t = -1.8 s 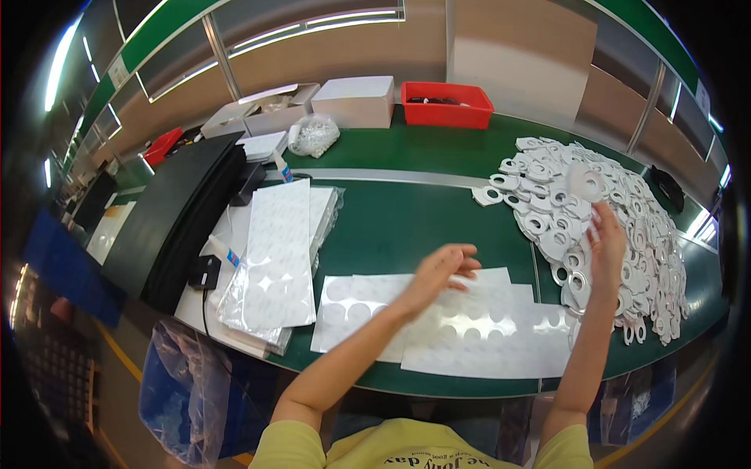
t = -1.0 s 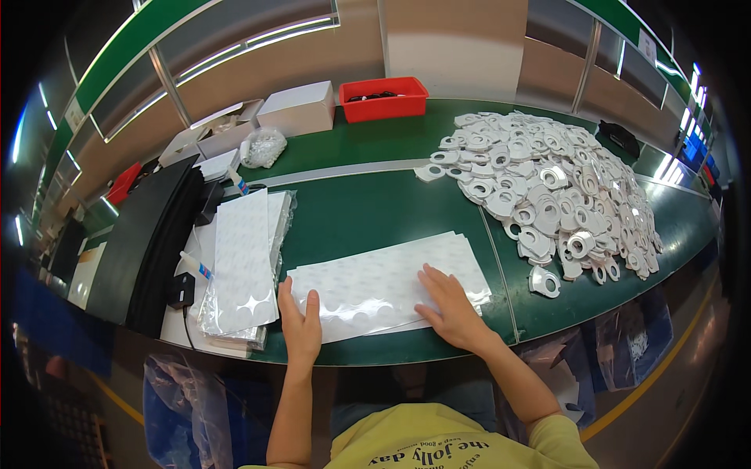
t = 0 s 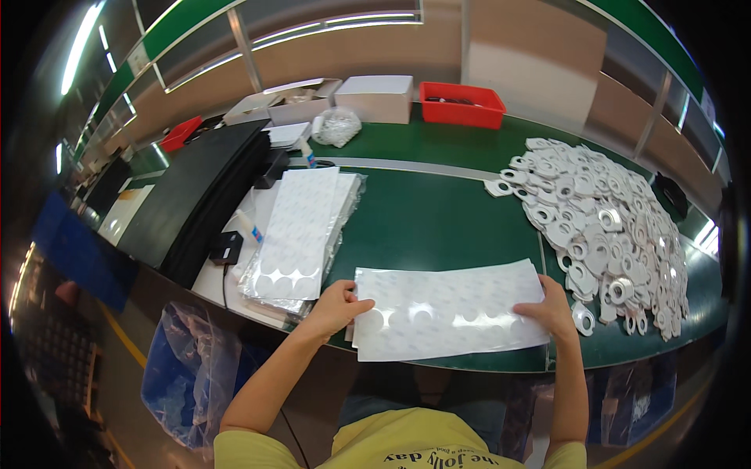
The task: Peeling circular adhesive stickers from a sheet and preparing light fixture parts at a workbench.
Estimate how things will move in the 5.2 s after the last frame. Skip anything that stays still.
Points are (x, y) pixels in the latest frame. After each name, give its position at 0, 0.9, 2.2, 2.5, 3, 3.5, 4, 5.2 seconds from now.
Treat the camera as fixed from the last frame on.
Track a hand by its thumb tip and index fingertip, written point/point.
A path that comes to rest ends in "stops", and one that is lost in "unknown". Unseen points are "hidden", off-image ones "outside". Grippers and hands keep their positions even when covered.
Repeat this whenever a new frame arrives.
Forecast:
stack of white sticker sheets: (449, 312) (377, 322) (230, 207) (224, 201) (280, 223) (362, 244) (390, 226) (298, 211)
white sticker sheets with circular cutouts: (298, 231) (298, 231) (209, 216) (209, 204) hidden hidden hidden hidden
clear plastic bag of sticker sheets: (307, 244) (307, 244) (307, 244) (307, 244) (307, 244) (307, 244) (307, 244) (236, 206)
left hand: (372, 304)/(357, 290) (311, 330)/(288, 298) (201, 256)/(203, 255) (195, 247)/(198, 247) (225, 261)/(212, 247) (302, 297)/(298, 282) (346, 275)/(358, 282) (240, 242)/(235, 250)
right hand: (516, 313)/(529, 283) (459, 319)/(479, 284) (249, 166)/(259, 155) (242, 152)/(247, 141) (362, 170)/(361, 160) (434, 224)/(435, 212) (416, 242)/(419, 229) (323, 211)/(328, 200)

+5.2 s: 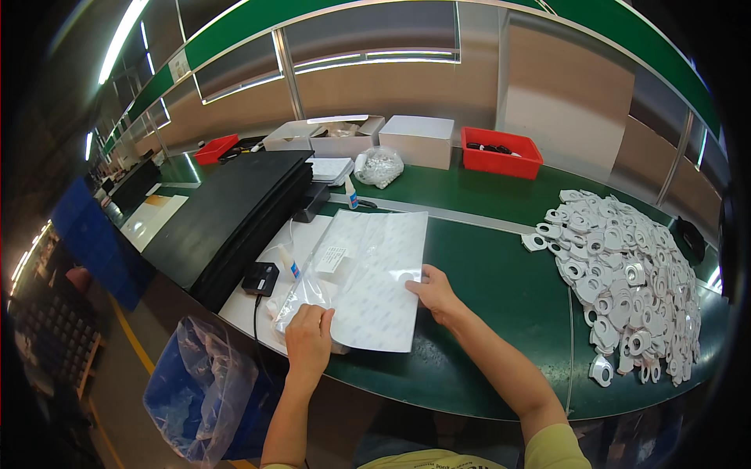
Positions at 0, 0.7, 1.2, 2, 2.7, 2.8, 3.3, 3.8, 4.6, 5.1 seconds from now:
stack of white sticker sheets: (378, 279) (354, 264) hidden hidden hidden hidden hidden hidden hidden hidden
clear plastic bag of sticker sheets: (325, 276) (329, 278) (308, 276) (353, 294) (493, 359) (506, 365) (580, 394) (602, 427) hidden hidden
left hand: (330, 314)/(323, 321) (339, 329)/(336, 329) (271, 297)/(257, 288) (320, 305)/(325, 313) (480, 384)/(467, 373) (489, 401)/(472, 387) (589, 443)/(578, 422) (609, 452)/(597, 441) unknown
right hand: (407, 283)/(409, 271) (361, 284)/(365, 275) (321, 283)/(333, 268) (368, 297)/(364, 310) (534, 390)/(515, 367) (557, 392)/(520, 401) (611, 420)/(577, 413) (626, 458)/(607, 453) unknown

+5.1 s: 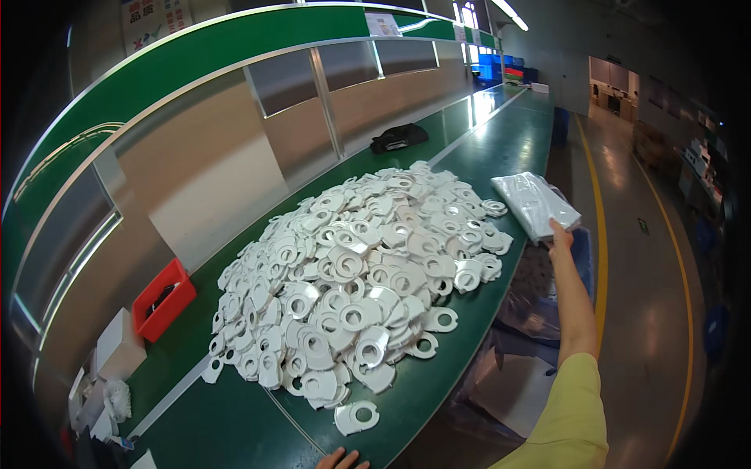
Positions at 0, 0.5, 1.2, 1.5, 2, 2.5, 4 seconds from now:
clear plastic bag of sticker sheets: (535, 205) (496, 179) (474, 191) (442, 222) (386, 297) stops
pile of white plastic ring parts: (352, 276) (352, 276) (352, 276) (352, 276) (105, 429) (116, 401) (104, 468)
left hand: outside/(363, 465) (369, 442)/(369, 415) outside/(290, 458) outside (127, 397)/(117, 390) (146, 377)/(142, 366) unknown
right hand: (550, 216)/(556, 217) (499, 189)/(514, 193) (485, 214)/(492, 208) (469, 246)/(475, 239) outside/(184, 468) (185, 465)/(169, 440) outside

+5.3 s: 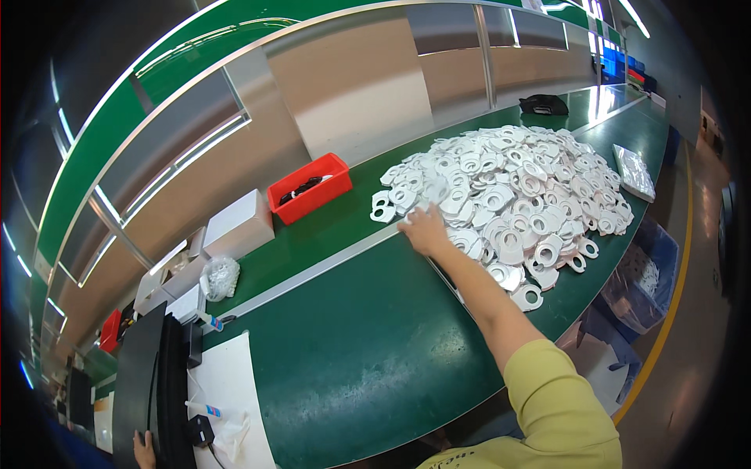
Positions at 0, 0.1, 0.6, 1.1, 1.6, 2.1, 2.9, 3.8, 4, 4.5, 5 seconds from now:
pile of white plastic ring parts: (510, 202) (527, 198) (547, 196) (518, 222) (545, 214) (534, 212) (504, 182) (463, 209) (506, 214) (528, 199) (543, 160)
black foam mat: (138, 381) (162, 362) (160, 359) (121, 281) (369, 349) (375, 321) (370, 302) (377, 292) stops
left hand: (140, 432)/(130, 427) (162, 411)/(154, 406) (151, 413)/(141, 403) (79, 367)/(71, 356) (342, 454)/(337, 452) (369, 406)/(372, 400) (389, 330)/(373, 299) (374, 321)/(361, 296) (395, 335)/(382, 308) (401, 273)/(387, 259) (470, 164)/(451, 171)
right hand: (405, 235)/(403, 225) (431, 229)/(430, 220) (444, 246)/(442, 226) (439, 281)/(437, 255) (464, 274)/(461, 249) (464, 266)/(462, 243) (385, 215)/(383, 198) (389, 242)/(387, 227) (432, 245)/(431, 234) (475, 215)/(475, 204) (508, 220)/(505, 209)

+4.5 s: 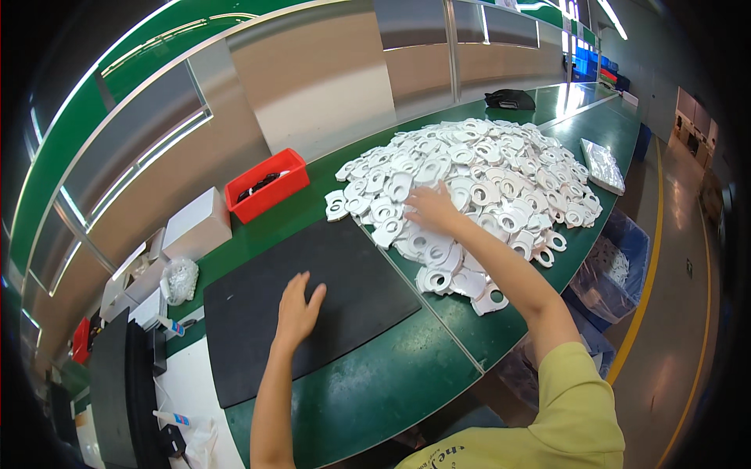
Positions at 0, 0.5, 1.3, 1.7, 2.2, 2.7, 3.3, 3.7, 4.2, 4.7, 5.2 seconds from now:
pile of white plastic ring parts: (469, 197) (483, 162) (515, 186) (471, 205) stops
glossy sticker backing sheet: hidden hidden hidden hidden (605, 367) (597, 362) (584, 366) (580, 371) (578, 381) (578, 381) (571, 380)
left hand: (324, 290)/(308, 272) (401, 161)/(380, 169) (420, 170)/(401, 171) (528, 310)/(516, 278) (590, 347)/(593, 318) (582, 334)/(585, 308) (567, 327)/(573, 303) (555, 330)/(563, 307) (559, 325)/(566, 303) (571, 326)/(578, 304) (562, 325)/(567, 306)
right hand: (407, 217)/(407, 204) (446, 220)/(442, 209) (491, 231)/(492, 222) (597, 320)/(600, 316) (601, 389)/(600, 389) (592, 365)/(592, 368) (572, 350)/(577, 351) (570, 346)/(574, 346) (567, 343)/(571, 350) (579, 354)/(579, 353) (568, 355)/(568, 358)

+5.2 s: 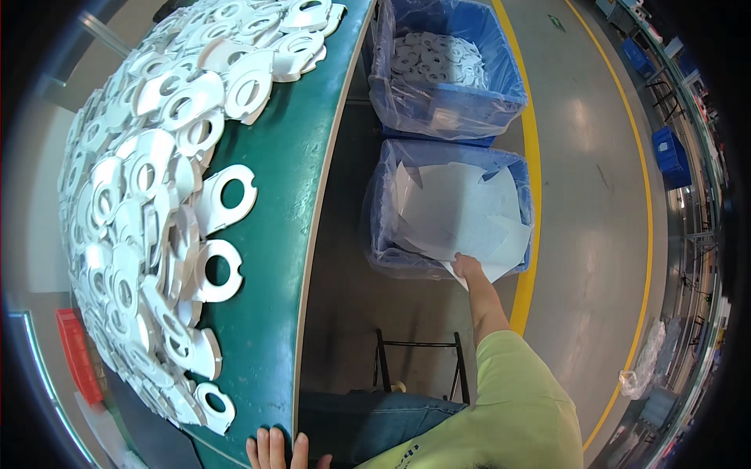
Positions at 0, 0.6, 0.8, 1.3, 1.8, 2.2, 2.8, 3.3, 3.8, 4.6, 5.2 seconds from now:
glossy sticker backing sheet: (487, 246) (491, 189) (547, 219) outside outside (283, 468) (527, 204) (489, 209) stops
glossy sticker backing sheet: hidden hidden hidden hidden hidden hidden hidden hidden hidden (418, 219) outside
left hand: (321, 458)/(298, 435) outside unknown
right hand: (452, 265)/(457, 264) (557, 267)/(555, 257) unknown

